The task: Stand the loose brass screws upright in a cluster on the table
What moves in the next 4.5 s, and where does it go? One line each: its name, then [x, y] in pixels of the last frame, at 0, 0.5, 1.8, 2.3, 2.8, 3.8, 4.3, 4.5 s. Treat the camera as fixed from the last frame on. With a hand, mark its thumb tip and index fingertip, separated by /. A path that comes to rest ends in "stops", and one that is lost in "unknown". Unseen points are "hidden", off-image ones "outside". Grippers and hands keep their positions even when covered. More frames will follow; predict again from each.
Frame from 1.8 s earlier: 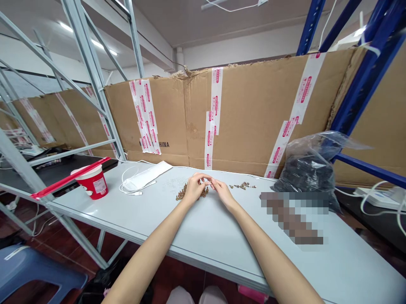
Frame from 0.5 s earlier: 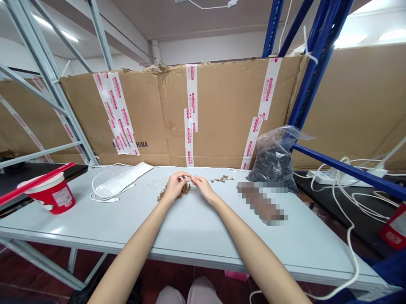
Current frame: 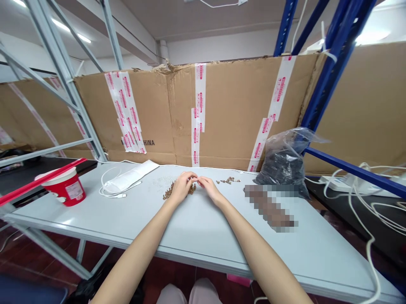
small brass screw: [197, 179] [196, 181] [193, 190] [193, 190] [193, 187] hidden hidden hidden
left hand: [196, 179]/[198, 180] [196, 180]/[198, 180] [161, 183]/[163, 183] [161, 184]/[162, 183] [165, 180]/[166, 181] [193, 180]/[193, 181] [194, 183]/[195, 182] [193, 183]/[194, 182]
right hand: [199, 177]/[201, 185] [197, 179]/[200, 186] [194, 190]/[194, 189] [195, 191]/[195, 192] [195, 182]/[199, 182] stops

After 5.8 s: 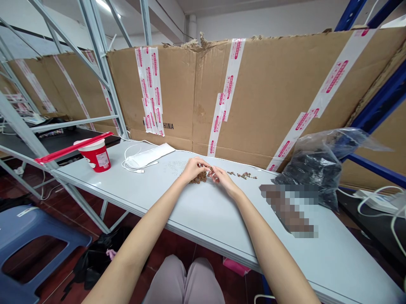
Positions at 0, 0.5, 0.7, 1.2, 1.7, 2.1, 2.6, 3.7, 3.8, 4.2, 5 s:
small brass screw: hidden hidden hidden hidden hidden hidden [225, 175] [225, 175] [225, 175] [225, 175] [209, 173]
left hand: [210, 169]/[212, 168] [211, 170]/[212, 169] [211, 170]/[212, 170] [211, 171]/[212, 170] [211, 172]/[212, 171] [205, 164]/[205, 160] [188, 159]/[188, 158] [179, 162]/[180, 161] [176, 163]/[176, 161] [168, 168]/[168, 167] [175, 164]/[174, 165]
right hand: [213, 166]/[210, 175] [212, 167]/[212, 175] [213, 166]/[213, 177] [212, 167]/[212, 175] [212, 168]/[212, 176] [223, 174]/[226, 175] [269, 200]/[290, 193] [272, 199]/[288, 195] [273, 198]/[287, 192] [238, 190]/[235, 187] [208, 175]/[209, 174]

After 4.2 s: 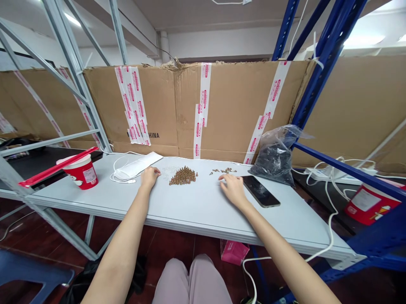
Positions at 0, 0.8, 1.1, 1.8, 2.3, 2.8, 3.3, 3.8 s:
small brass screw: [211, 173] [197, 173] [199, 170] [195, 167] [196, 167] [198, 166] stops
left hand: [159, 174]/[159, 173] [165, 169]/[165, 171] [189, 161]/[189, 163] [196, 163]/[195, 164] [198, 166]/[197, 166] [199, 165]/[199, 166] [199, 164]/[200, 163] [199, 163]/[201, 163]
right hand: [223, 182]/[220, 181] [197, 175]/[197, 174] [199, 171]/[197, 170] [197, 168]/[196, 167] [199, 168]/[198, 167] [200, 167]/[200, 166] [201, 166]/[201, 165] [202, 163]/[200, 165]

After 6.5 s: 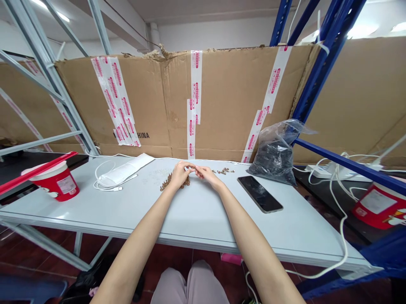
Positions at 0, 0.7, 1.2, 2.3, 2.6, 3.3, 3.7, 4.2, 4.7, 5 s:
small brass screw: [194, 168] [193, 175] [187, 184] [190, 180] [191, 183] [191, 183] [191, 183] [191, 183] hidden hidden
small brass screw: hidden hidden hidden hidden hidden [199, 169] [198, 170] [197, 170] [191, 170] [191, 169]
left hand: [194, 169]/[197, 168] [166, 174]/[165, 172] [163, 174]/[162, 175] [160, 176]/[160, 175] [158, 175]/[160, 175] [161, 177]/[160, 175] [161, 176]/[160, 176] [165, 175]/[162, 174] [190, 169]/[189, 171] [191, 169]/[190, 170]
right hand: [196, 165]/[196, 174] [194, 175]/[197, 175] [186, 184]/[189, 182] [191, 178]/[191, 178] [195, 175]/[193, 175] [201, 170]/[199, 170] [199, 171]/[198, 171] [198, 171]/[198, 171] [190, 171]/[193, 172] [192, 170]/[193, 169]

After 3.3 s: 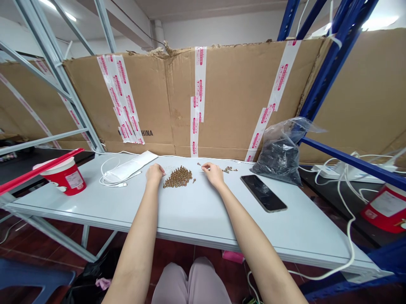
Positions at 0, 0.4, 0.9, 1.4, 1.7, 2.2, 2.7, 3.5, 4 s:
small brass screw: [202, 167] [201, 168] [200, 168] [194, 168] [194, 167] stops
left hand: [164, 175]/[163, 173] [164, 173]/[163, 173] [168, 172]/[166, 172] [193, 167]/[192, 168] [194, 166]/[193, 168] [192, 165]/[191, 166] [192, 163]/[191, 164] [195, 166]/[194, 165] [194, 165]/[195, 164]
right hand: [204, 168]/[202, 168] [202, 169]/[201, 169] [201, 169]/[200, 169] [193, 169]/[196, 170] [195, 168]/[196, 167] [196, 165]/[196, 163] stops

